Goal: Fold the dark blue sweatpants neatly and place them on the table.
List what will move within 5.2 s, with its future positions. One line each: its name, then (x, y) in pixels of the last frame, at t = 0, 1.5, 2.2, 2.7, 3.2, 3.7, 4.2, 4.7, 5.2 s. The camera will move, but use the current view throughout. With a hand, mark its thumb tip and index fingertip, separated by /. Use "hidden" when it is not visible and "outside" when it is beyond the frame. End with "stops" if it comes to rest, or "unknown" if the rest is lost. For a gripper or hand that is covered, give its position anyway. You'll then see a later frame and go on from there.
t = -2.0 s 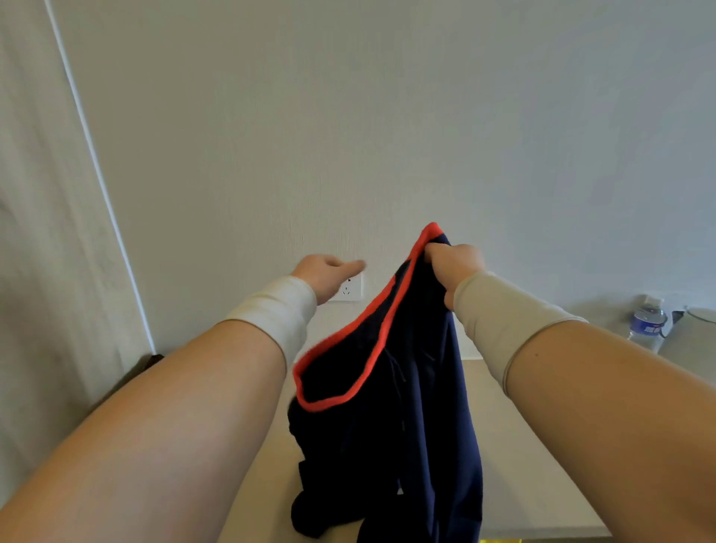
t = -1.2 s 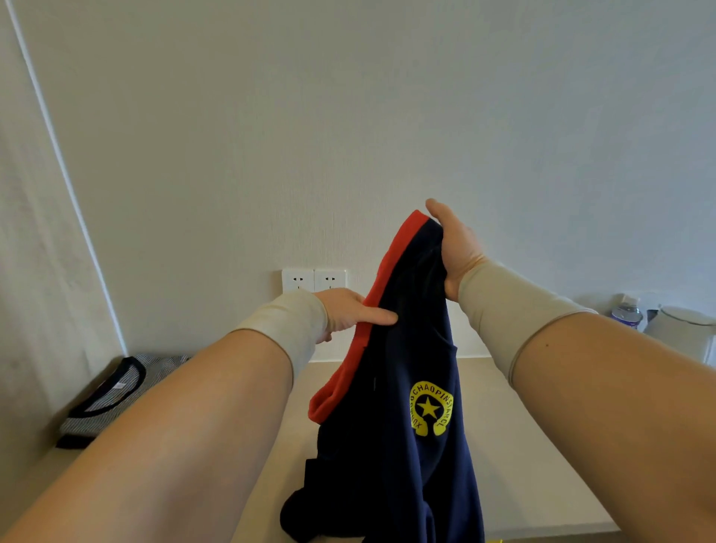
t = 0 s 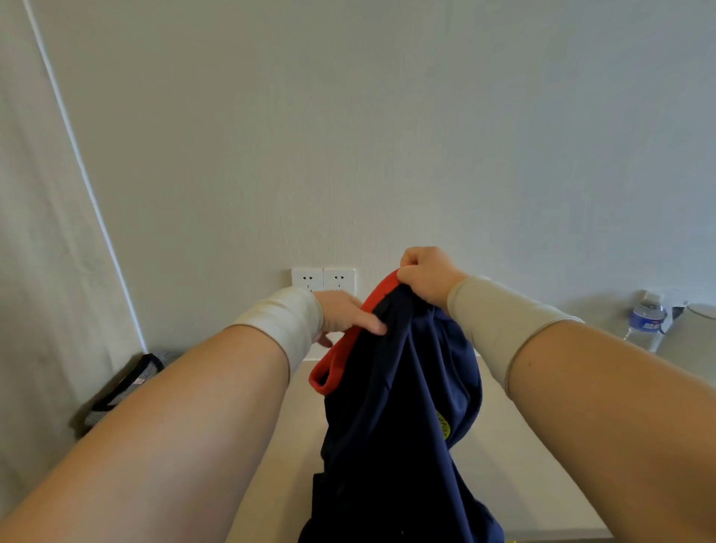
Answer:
dark blue sweatpants with red waistband: (397, 431) (394, 388) (622, 409) outside outside (704, 441) (706, 428) outside outside
left hand: (382, 336)/(380, 331) (336, 251)/(332, 260) (570, 247)/(548, 256) (693, 236)/(669, 253) (694, 221)/(698, 241) (597, 282)/(605, 283) (627, 235)/(593, 244) (617, 282)/(598, 260) outside
right hand: (403, 276)/(403, 277) (442, 249)/(442, 258) (706, 262)/(693, 266) outside (694, 282)/(671, 316) (701, 275)/(705, 282) outside outside outside

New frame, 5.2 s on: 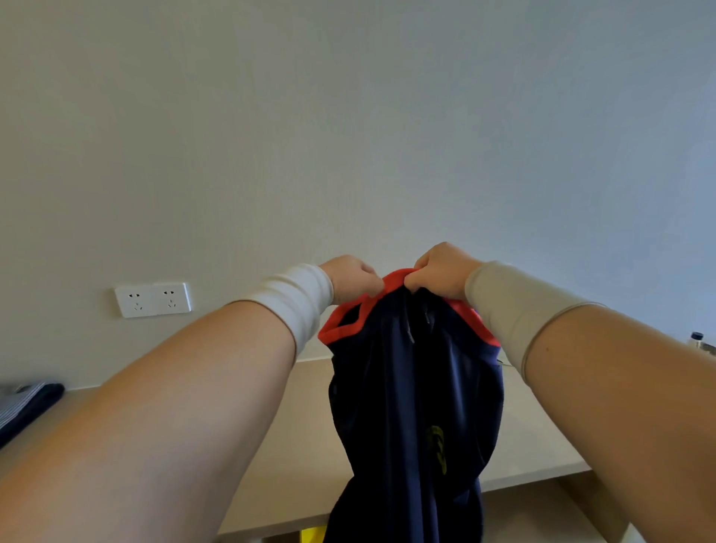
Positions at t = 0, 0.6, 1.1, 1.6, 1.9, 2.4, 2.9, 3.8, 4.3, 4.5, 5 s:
dark blue sweatpants with red waistband: (412, 420) (391, 418) (388, 420) (390, 417) (408, 416) (401, 411) (369, 388) (298, 400) (402, 389) (400, 387) (365, 388)
left hand: (378, 289)/(382, 295) (364, 299)/(384, 301) (359, 278)/(371, 281) (403, 308)/(384, 307) (366, 298)/(375, 304) (345, 273)/(358, 280) (326, 240)/(341, 235) (224, 241)/(222, 240) (304, 324)/(311, 311) (332, 324)/(347, 312) (290, 242)/(292, 244)
right hand: (408, 288)/(414, 292) (408, 276)/(414, 275) (390, 284)/(401, 303) (409, 286)/(424, 289) (388, 302)/(393, 306) (414, 345)/(415, 339) (392, 259)/(392, 255) (343, 238)/(337, 246) (361, 230)/(358, 239) (383, 217)/(378, 228) (407, 229)/(405, 245)

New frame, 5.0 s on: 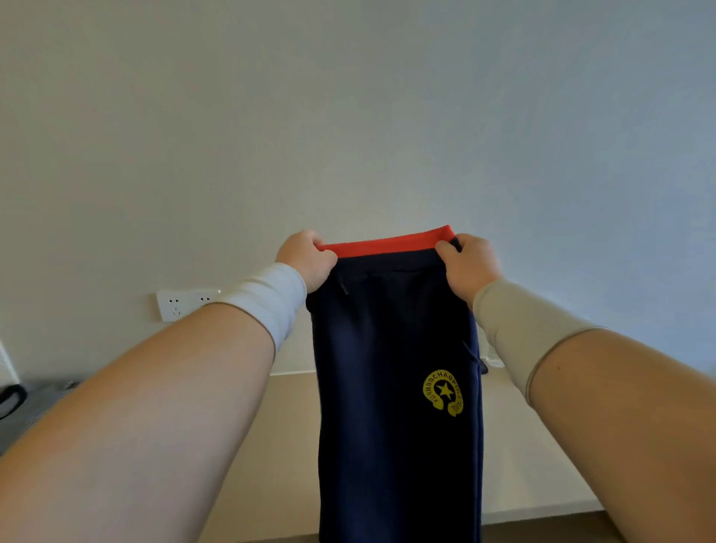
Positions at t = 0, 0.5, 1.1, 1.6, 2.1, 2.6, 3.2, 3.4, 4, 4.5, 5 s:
dark blue sweatpants with red waistband: (397, 403) (368, 403) (227, 419) (176, 393) (95, 302) (118, 505) (152, 501) (164, 478) (169, 466) (155, 527) (151, 541)
left hand: (325, 254)/(327, 256) (316, 247)/(310, 248) (196, 261)/(165, 264) (92, 292)/(102, 291) (48, 286)/(50, 279) (37, 490)/(50, 482) (93, 451)/(90, 459) (113, 431)/(108, 439) (138, 399)/(135, 401) (70, 484)/(93, 483) (69, 500)/(62, 516)
right hand: (441, 242)/(439, 259) (405, 244)/(396, 241) (294, 256)/(295, 253) (224, 262)/(216, 258) (156, 243)/(154, 246) (179, 449)/(181, 455) (193, 419)/(202, 423) (204, 406)/(219, 401) (215, 393)/(213, 396) (208, 441)/(216, 442) (241, 448)/(231, 447)

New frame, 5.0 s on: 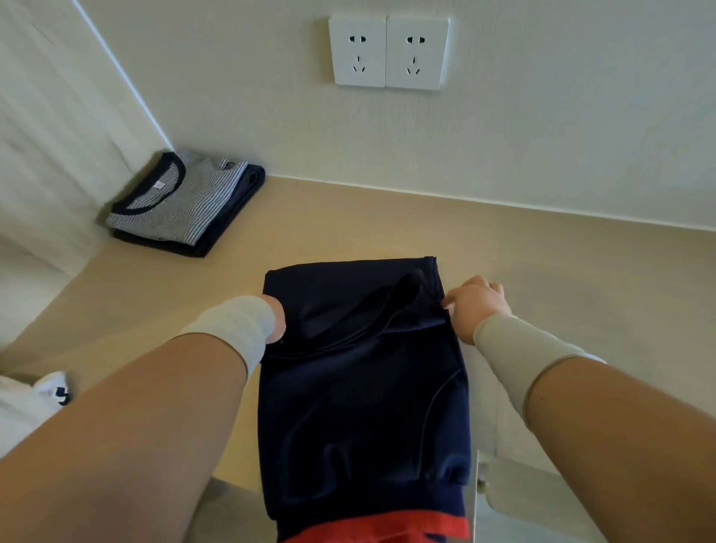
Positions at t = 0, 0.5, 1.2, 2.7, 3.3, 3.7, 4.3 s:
dark blue sweatpants with red waistband: (364, 397) (375, 394) (371, 396) outside outside hidden hidden
left hand: (266, 325)/(263, 339) (397, 295)/(384, 287) (401, 309)/(416, 310) (217, 127)/(301, 125) unknown
right hand: (464, 315)/(442, 304) (452, 295)/(447, 304) (403, 318)/(405, 306) (268, 137)/(239, 133) unknown

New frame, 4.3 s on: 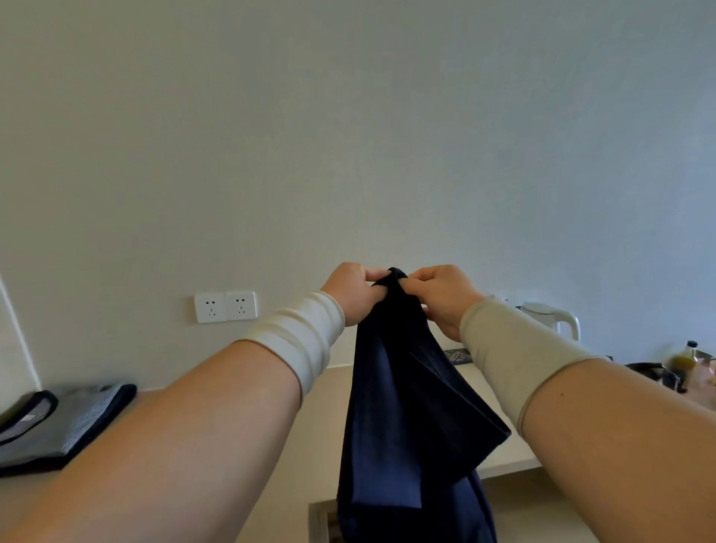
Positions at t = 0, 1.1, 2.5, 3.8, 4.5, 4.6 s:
dark blue sweatpants with red waistband: (408, 431) (452, 416) (427, 411) (430, 384) (424, 369) (412, 359)
left hand: (387, 289)/(399, 277) (419, 324)/(406, 323) (426, 304)/(415, 321) (334, 293)/(324, 300) (320, 247)/(318, 251) (307, 231)/(306, 241)
right hand: (395, 284)/(398, 290) (482, 271)/(474, 275) (416, 283)/(427, 286) (493, 262)/(490, 274) (502, 233)/(492, 241) (500, 222)/(488, 232)

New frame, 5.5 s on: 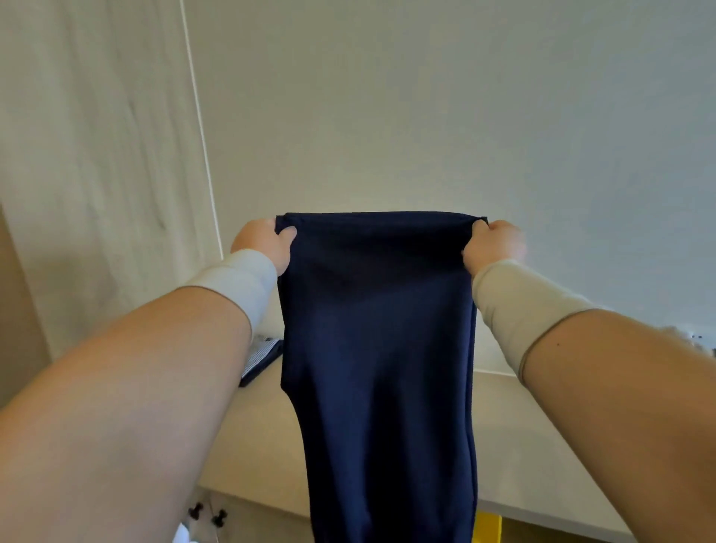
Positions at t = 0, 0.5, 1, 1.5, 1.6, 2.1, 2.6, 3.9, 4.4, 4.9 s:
dark blue sweatpants with red waistband: (383, 375) (364, 364) (351, 373) (348, 408) (348, 410) (348, 453) (344, 472) (332, 479) (332, 479) (320, 444)
left hand: (290, 228)/(286, 243) (252, 214)/(257, 243) (258, 201)/(252, 235) (277, 306)/(268, 303) (278, 319)/(271, 310) (286, 365)/(282, 354) (277, 362)/(272, 370) (310, 385)/(307, 373) (303, 414)/(302, 405) (314, 472)/(295, 467)
right hand: (483, 227)/(473, 238) (474, 210)/(465, 224) (457, 221)/(449, 234) (391, 285)/(389, 293) (384, 291)/(382, 298) (364, 341)/(363, 348) (357, 357)/(356, 362) (337, 380)/(344, 371) (363, 402)/(368, 400) (360, 440)/(371, 460)

